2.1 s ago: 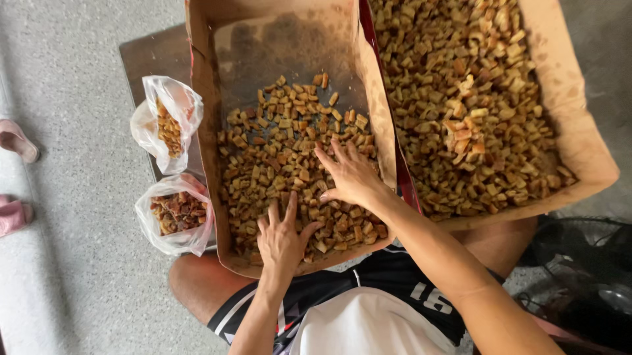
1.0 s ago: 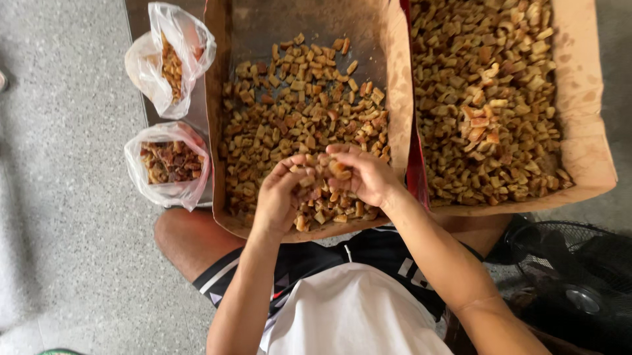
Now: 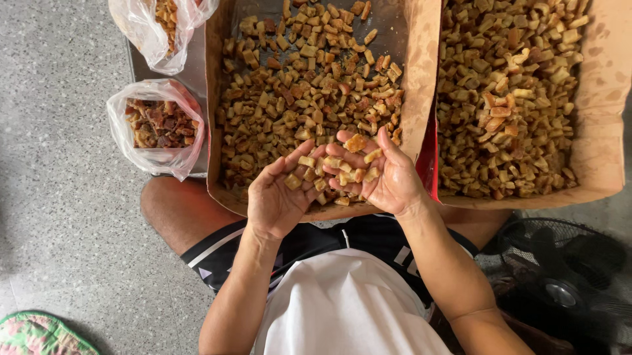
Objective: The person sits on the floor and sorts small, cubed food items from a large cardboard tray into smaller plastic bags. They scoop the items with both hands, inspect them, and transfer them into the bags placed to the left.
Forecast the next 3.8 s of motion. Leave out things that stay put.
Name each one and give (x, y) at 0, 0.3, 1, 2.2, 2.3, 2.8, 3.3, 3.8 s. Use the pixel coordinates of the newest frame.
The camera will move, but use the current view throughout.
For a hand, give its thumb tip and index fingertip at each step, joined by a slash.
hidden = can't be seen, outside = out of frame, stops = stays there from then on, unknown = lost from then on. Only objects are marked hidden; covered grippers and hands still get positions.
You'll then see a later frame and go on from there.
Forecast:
handful of golden food cubes: (336, 168) (335, 169) (329, 175) (350, 167) (350, 167) (504, 111) hidden hidden
left hand: (280, 158)/(312, 140) (277, 160)/(306, 141) (287, 167)/(298, 148) (307, 176)/(317, 175) (309, 177)/(319, 174) (309, 194)/(295, 167) (296, 179)/(293, 168) (248, 160)/(276, 153)
right hand: (387, 128)/(342, 135) (385, 136)/(343, 140) (356, 149)/(324, 153) (374, 143)/(351, 140) (373, 143)/(351, 139) (540, 94)/(522, 99) (331, 198)/(321, 153) (308, 186)/(304, 156)

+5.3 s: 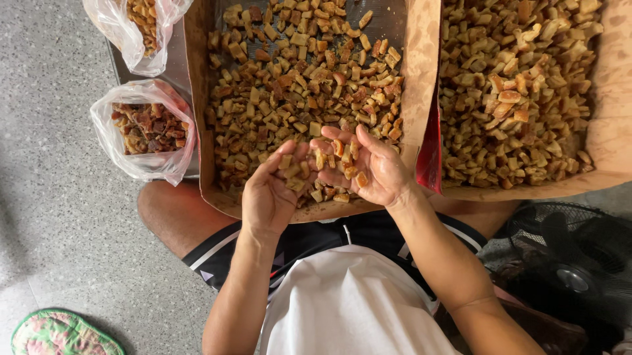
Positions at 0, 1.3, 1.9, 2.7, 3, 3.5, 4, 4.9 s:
dark brown food piece: hidden hidden hidden (347, 164) (314, 154) (183, 136) hidden hidden
left hand: (275, 156)/(293, 143) (336, 174)/(324, 142) (292, 171)/(292, 148) (297, 171)/(296, 158) (298, 161)/(301, 151) (282, 170)/(277, 150) (304, 169)/(282, 142) (284, 149)/(298, 140)
right hand: (364, 125)/(327, 130) (386, 100)/(394, 68) (308, 132)/(315, 113) (363, 167)/(341, 144) (323, 162)/(315, 144) (192, 147)/(179, 125) (298, 126)/(293, 88) (358, 131)/(329, 129)

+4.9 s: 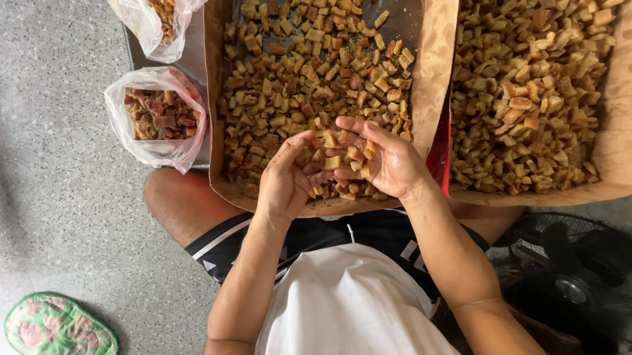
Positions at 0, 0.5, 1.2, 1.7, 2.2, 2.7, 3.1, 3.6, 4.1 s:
handful of golden food cubes: (338, 155) (350, 153) (342, 158) (341, 157) (339, 159) (362, 155) (542, 82) hidden hidden
left hand: (296, 141)/(311, 133) (299, 156)/(312, 138) (305, 163)/(318, 140) (291, 154)/(313, 135) (291, 155)/(308, 130) (313, 170)/(326, 150) (313, 179)/(302, 152) (317, 149)/(316, 136) (327, 144)/(316, 125)
right hand: (372, 126)/(342, 123) (377, 140)/(352, 123) (374, 145)/(348, 126) (378, 131)/(350, 125) (373, 136)/(347, 132) (375, 136)/(358, 130) (523, 89)/(547, 63) (340, 198)/(334, 130) (342, 150)/(330, 112)

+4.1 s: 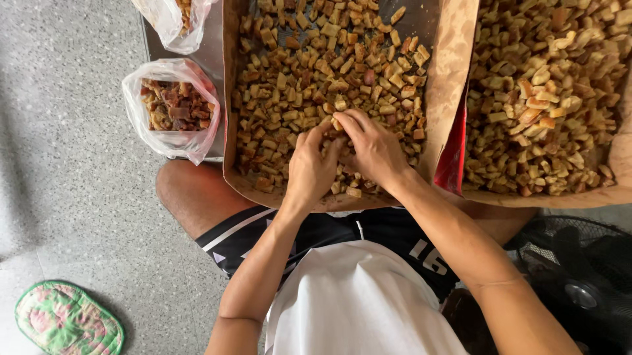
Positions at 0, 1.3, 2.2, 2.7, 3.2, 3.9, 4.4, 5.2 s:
handful of golden food cubes: (338, 136) (351, 153) (348, 152) (364, 150) (568, 62) hidden hidden hidden
large heap of golden food cubes: (538, 101) (538, 101) (538, 101) (538, 101) (538, 101) (567, 72) (531, 48) (546, 39)
left hand: (336, 143)/(326, 123) (305, 141)/(327, 132) (308, 143)/(317, 139) (282, 150)/(310, 132) (281, 126)/(299, 117) (511, 101)/(576, 56) outside (489, 99)/(497, 87)
right hand: (350, 149)/(340, 111) (380, 126)/(358, 128) (365, 143)/(347, 134) (382, 125)/(359, 123) (543, 73)/(587, 46) (516, 120)/(603, 62) unknown

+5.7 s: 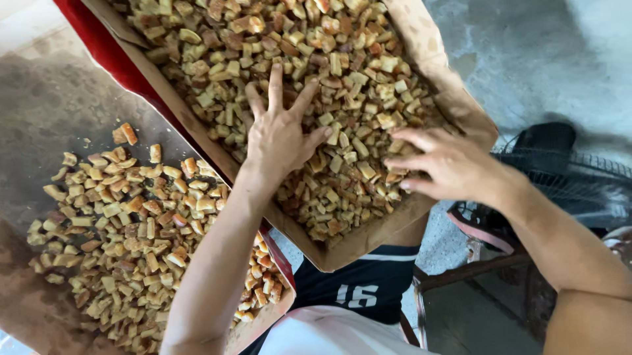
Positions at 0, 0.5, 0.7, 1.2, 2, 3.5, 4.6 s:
handful of golden food cubes: hidden hidden hidden hidden hidden (196, 351) (247, 281)
large heap of golden food cubes: (326, 99) (323, 132) (309, 188) stops
left hand: (323, 127)/(316, 79) (330, 225)/(336, 207) (245, 297)/(237, 277) (196, 352)/(171, 331) (148, 354)/(140, 354) outside/(163, 349) outside
right hand: (406, 186)/(387, 163) (376, 196)/(365, 161) (286, 290)/(263, 265) (232, 333)/(204, 299) (182, 319)/(139, 292) (197, 316)/(180, 328) (249, 266)/(238, 270)

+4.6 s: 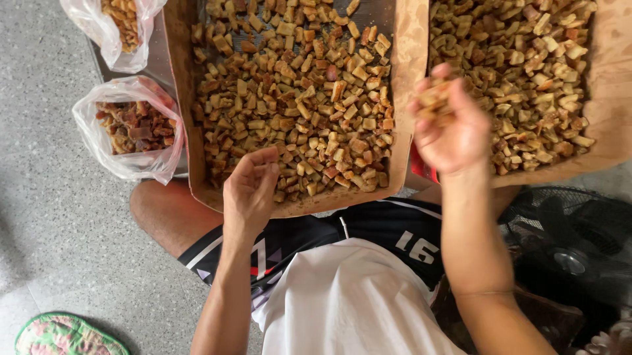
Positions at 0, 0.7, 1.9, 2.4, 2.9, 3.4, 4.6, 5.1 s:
handful of golden food cubes: hidden hidden (284, 169) (297, 159) (267, 164) (324, 160) (318, 152) (447, 122)
left hand: (277, 166)/(276, 152) (309, 176)/(302, 160) (272, 160)/(279, 146) (277, 145)/(305, 132) (252, 144)/(271, 134) (271, 150)/(291, 144) (335, 179)/(344, 164) (283, 156)/(286, 144)
right hand: (454, 84)/(440, 84) (335, 185)/(327, 138) (329, 111)/(321, 113) (328, 156)/(319, 141) (337, 164)/(330, 139) (362, 118)/(329, 126) (337, 134)/(314, 138) (459, 92)/(448, 98)

